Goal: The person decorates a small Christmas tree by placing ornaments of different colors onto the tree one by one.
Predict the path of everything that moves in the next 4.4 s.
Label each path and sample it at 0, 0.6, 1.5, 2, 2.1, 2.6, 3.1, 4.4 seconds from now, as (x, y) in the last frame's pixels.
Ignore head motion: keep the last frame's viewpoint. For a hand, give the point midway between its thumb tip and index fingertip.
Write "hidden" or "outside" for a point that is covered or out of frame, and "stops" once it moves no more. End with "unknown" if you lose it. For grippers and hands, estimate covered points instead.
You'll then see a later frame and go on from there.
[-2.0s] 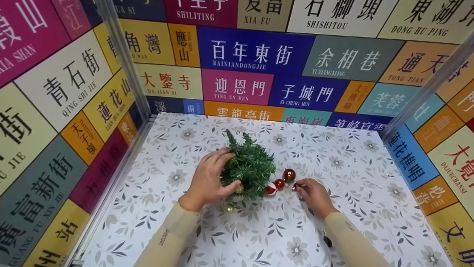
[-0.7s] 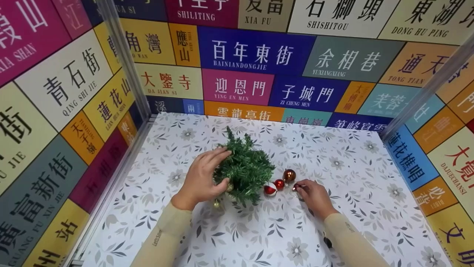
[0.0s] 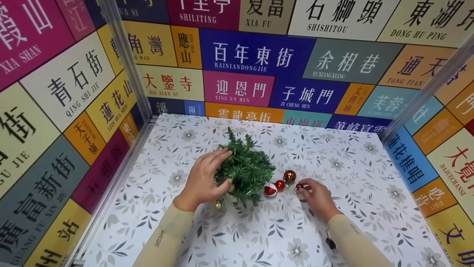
small dark copper ball ornament: (298, 188) (294, 182) (276, 185) (270, 188) (269, 188) (264, 187) (261, 188) (257, 199)
left hand: (236, 162) (237, 162) (237, 162) (238, 161) (239, 162) (254, 180) (253, 183) (257, 185)
right hand: (303, 184) (298, 179) (283, 183) (277, 185) (275, 185) (270, 184) (268, 186) (261, 192)

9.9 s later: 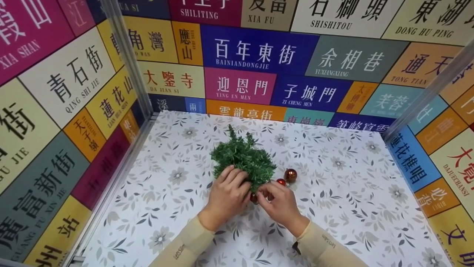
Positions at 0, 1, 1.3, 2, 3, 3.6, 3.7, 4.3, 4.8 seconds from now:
left hand: (252, 182) (252, 183) (251, 181) (255, 181) (256, 178) (254, 175) (254, 174) (252, 172) (255, 176)

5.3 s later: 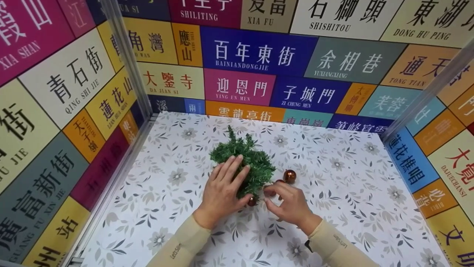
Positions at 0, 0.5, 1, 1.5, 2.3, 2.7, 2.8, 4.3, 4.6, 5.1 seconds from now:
small dark copper ball ornament: (252, 201) (252, 201) (252, 201) (252, 201) (247, 202) (240, 204) (237, 204) (225, 204) (225, 204) hidden
left hand: (254, 176) (255, 176) (253, 176) (254, 175) (248, 177) (242, 178) (241, 178) (230, 175) stops
right hand: (270, 191) (288, 188) (285, 186) (275, 187) stops

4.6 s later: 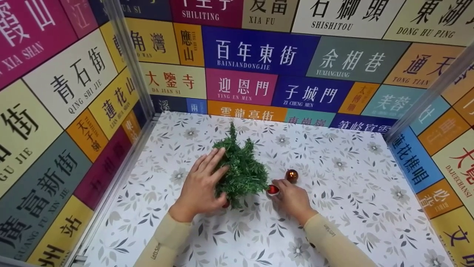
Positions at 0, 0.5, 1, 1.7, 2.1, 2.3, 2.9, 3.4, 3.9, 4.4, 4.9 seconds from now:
red and white ball ornament: (273, 190) (275, 188) (282, 187) (281, 189) (280, 191) (276, 193) (263, 195) (261, 193) (261, 196) (255, 205) (253, 206)
right hand: (277, 185) (280, 185) (287, 185) (289, 188) (288, 190) (284, 191) (271, 192) (268, 191) (269, 194) (263, 201) (259, 195)

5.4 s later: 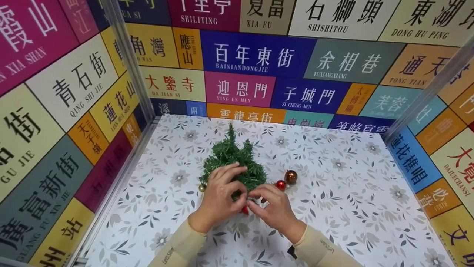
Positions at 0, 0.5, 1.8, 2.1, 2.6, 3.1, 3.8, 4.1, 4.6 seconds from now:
right hand: (252, 195) (256, 195) (255, 190) (256, 188) (256, 187) (256, 188) (258, 187) (259, 186) (257, 191)

